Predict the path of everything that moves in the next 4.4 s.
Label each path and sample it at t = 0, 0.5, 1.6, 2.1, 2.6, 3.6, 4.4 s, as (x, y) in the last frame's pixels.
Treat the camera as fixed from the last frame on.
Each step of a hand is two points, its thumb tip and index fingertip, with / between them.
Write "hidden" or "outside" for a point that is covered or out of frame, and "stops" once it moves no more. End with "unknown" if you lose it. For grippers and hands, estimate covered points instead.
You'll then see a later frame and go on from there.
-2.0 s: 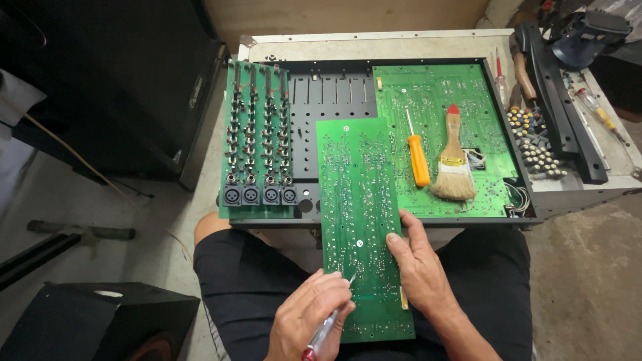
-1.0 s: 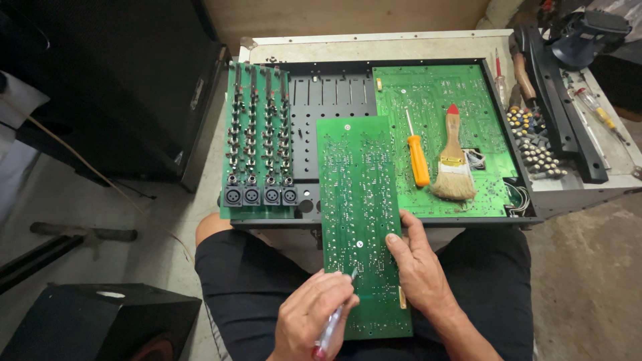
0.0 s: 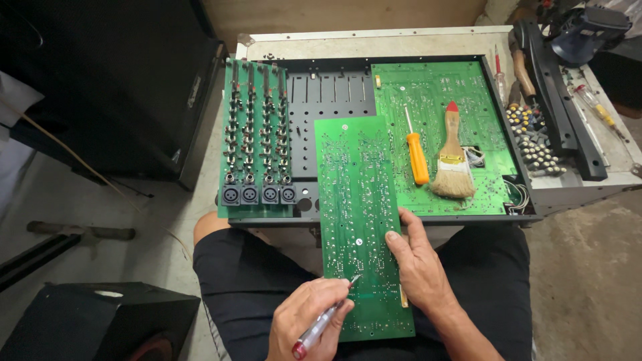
clear screwdriver with red cap: (321, 323) (330, 332) (323, 327) (325, 328) (335, 331) (319, 322) (335, 322)
left hand: (351, 300)/(341, 289) (354, 304)/(347, 298) (352, 299)/(342, 294) (348, 301)/(344, 294) (345, 312)/(349, 297) (347, 296)/(339, 287) (356, 297)/(349, 289)

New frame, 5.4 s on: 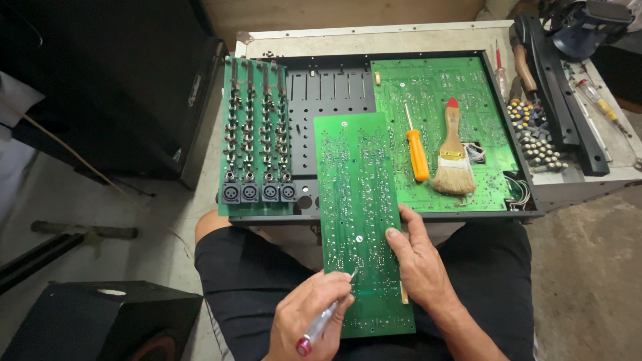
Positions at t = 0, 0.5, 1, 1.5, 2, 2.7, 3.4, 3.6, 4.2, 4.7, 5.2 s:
clear screwdriver with red cap: (323, 318) (339, 325) (339, 319) (323, 304) (327, 297) (327, 311) (319, 304) (316, 306) (334, 324) (342, 327) (323, 317)
left hand: (351, 295)/(343, 286) (356, 298)/(351, 287) (356, 296)/(351, 284) (351, 285)/(342, 276) (353, 284)/(345, 274) (358, 293)/(347, 281) (351, 285)/(341, 276) (347, 284)/(339, 276) (358, 297)/(351, 288) (360, 298)/(356, 287) (352, 296)/(346, 285)
right hand: (392, 231)/(395, 207) (391, 231)/(396, 206) (391, 231)/(396, 206) (392, 234)/(399, 206) (389, 268)/(403, 237) (388, 269)/(382, 255) (378, 274)/(373, 251) stops

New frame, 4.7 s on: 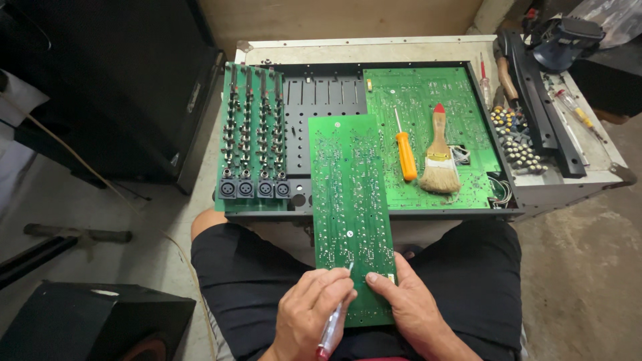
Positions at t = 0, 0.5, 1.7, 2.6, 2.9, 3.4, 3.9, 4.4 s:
clear screwdriver with red cap: (333, 320) (315, 310) (302, 277) (300, 267) (300, 272) (304, 277) (299, 271) (306, 287)
left hand: (352, 293)/(348, 281) (344, 290)/(338, 279) (329, 277)/(330, 269) (332, 270)/(333, 264) (331, 273)/(331, 265) (333, 277)/(332, 270) (330, 273)/(332, 265) (337, 281)/(335, 271)
right hand: (372, 275)/(367, 252) (370, 275)/(365, 252) (367, 275)/(362, 251) (368, 275)/(363, 251) (368, 274)/(362, 250) (367, 275)/(362, 252) (368, 275)/(362, 251) (383, 272)/(388, 249)

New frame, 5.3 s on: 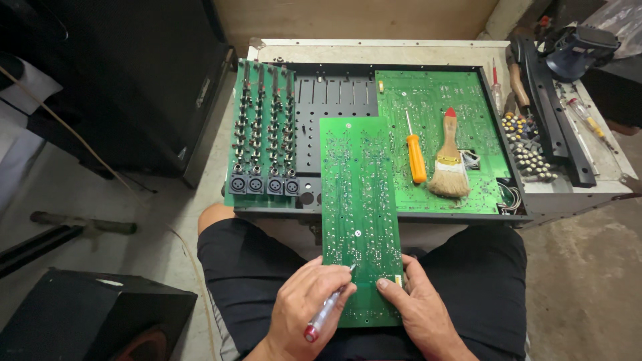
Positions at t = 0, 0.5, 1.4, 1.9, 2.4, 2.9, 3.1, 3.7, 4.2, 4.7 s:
clear screwdriver with red cap: (327, 309) (341, 322) (353, 325) (347, 324) (328, 304) (318, 314) (320, 316) (326, 321) (325, 311) (326, 317)
left hand: (352, 288)/(346, 278) (355, 298)/(352, 284) (359, 298)/(356, 287) (357, 298)/(353, 287) (350, 286)/(343, 278) (350, 282)/(339, 277) (350, 287)/(340, 281) stops

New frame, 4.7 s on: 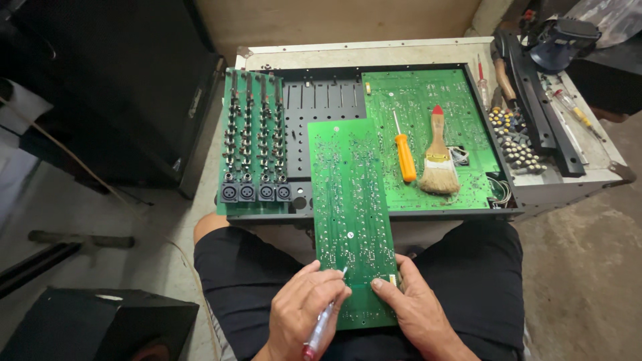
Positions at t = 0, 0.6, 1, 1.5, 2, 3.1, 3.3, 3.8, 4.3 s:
clear screwdriver with red cap: (324, 321) (337, 324) (342, 321) (332, 319) (331, 318) (339, 323) (336, 325) (338, 327) (309, 301)
left hand: (348, 287)/(340, 283) (353, 297)/(347, 287) (354, 297)/(350, 284) (351, 293)/(348, 283) (347, 294)/(347, 284) (354, 298)/(349, 284) (353, 294)/(348, 284) (354, 299)/(352, 285) (344, 276)/(334, 270)

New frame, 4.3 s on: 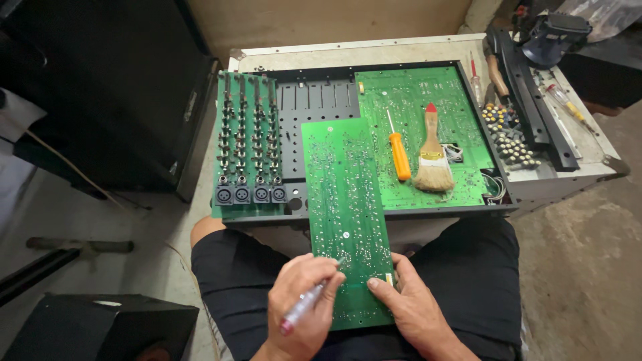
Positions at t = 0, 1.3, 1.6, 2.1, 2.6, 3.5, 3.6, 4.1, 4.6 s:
clear screwdriver with red cap: (307, 302) (364, 322) (346, 322) (336, 317) (334, 316) (315, 306) (321, 309) (337, 317) (322, 306)
left hand: (341, 276)/(330, 270) (361, 295)/(361, 277) (353, 289)/(351, 274) (351, 291)/(345, 281) (351, 289)/(344, 278) (348, 280)/(336, 272) (349, 282)/(338, 275) (355, 291)/(347, 282) (351, 283)/(341, 275)

